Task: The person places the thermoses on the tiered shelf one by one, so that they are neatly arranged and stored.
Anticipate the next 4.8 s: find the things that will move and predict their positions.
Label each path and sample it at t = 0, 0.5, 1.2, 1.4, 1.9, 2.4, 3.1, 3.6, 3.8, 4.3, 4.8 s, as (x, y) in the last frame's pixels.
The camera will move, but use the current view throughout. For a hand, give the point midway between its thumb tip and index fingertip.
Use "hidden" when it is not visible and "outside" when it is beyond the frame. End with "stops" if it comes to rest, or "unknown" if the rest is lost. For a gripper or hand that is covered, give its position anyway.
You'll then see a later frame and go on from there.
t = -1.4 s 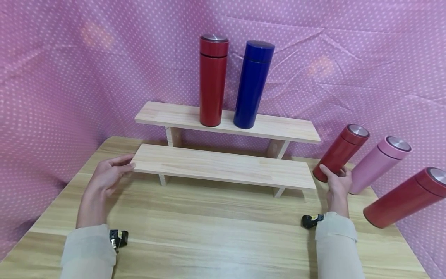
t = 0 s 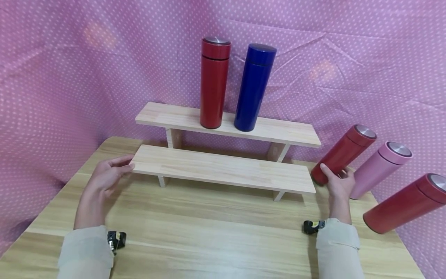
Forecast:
red thermos with steel top: (344, 154) (346, 152) (350, 147) (351, 144) (355, 137) (358, 129) (360, 120) (348, 112) (344, 110) (333, 104) (325, 101)
right hand: (328, 164) (327, 162) (327, 157) (328, 155) (331, 149) (331, 141) (329, 133) (320, 127) (316, 125) (305, 120) (299, 116)

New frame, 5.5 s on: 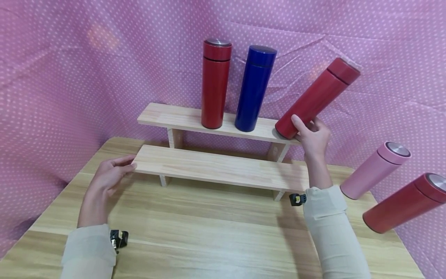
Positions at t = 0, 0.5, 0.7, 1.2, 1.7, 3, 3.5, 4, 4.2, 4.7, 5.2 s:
red thermos with steel top: (317, 98) (308, 96) (305, 94) (298, 92) (295, 91) stops
right hand: (294, 114) (287, 111) (285, 111) (281, 108) (278, 107) (284, 110) (294, 113) (307, 120) (313, 125) (344, 129) (378, 139)

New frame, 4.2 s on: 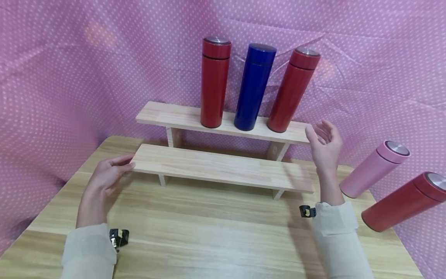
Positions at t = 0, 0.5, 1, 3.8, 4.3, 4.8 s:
right hand: (311, 123) (341, 128) (375, 138) (416, 192) (397, 199) (388, 205)

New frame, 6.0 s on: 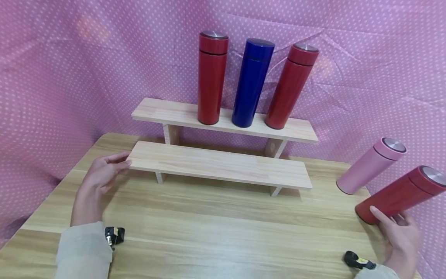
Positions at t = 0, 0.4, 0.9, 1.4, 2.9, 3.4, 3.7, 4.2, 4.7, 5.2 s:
red thermos with steel top: (401, 195) (402, 190) (398, 179) (391, 168) (337, 140) (307, 135) (291, 134) (271, 132) (256, 131) (241, 131)
right hand: (377, 204) (376, 201) (368, 191) (359, 180) (307, 156) (284, 152) (272, 150) (255, 149) (244, 148) (231, 148)

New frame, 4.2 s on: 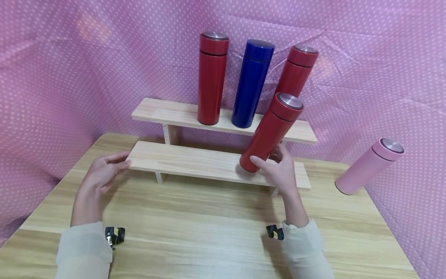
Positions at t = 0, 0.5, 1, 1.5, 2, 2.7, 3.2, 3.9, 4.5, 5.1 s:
red thermos with steel top: (271, 133) (256, 131) (242, 131) (235, 132) stops
right hand: (255, 149) (244, 149) (232, 149) (228, 148) (228, 147) (233, 150) (250, 152) (280, 155) (315, 160) (345, 169)

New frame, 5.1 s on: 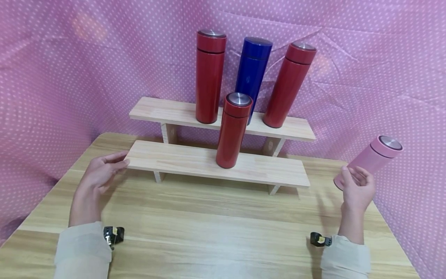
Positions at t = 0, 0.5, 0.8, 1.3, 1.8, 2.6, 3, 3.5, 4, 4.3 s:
right hand: (344, 167) (353, 172) (359, 176) (362, 178) (357, 176) (350, 175) (347, 172) stops

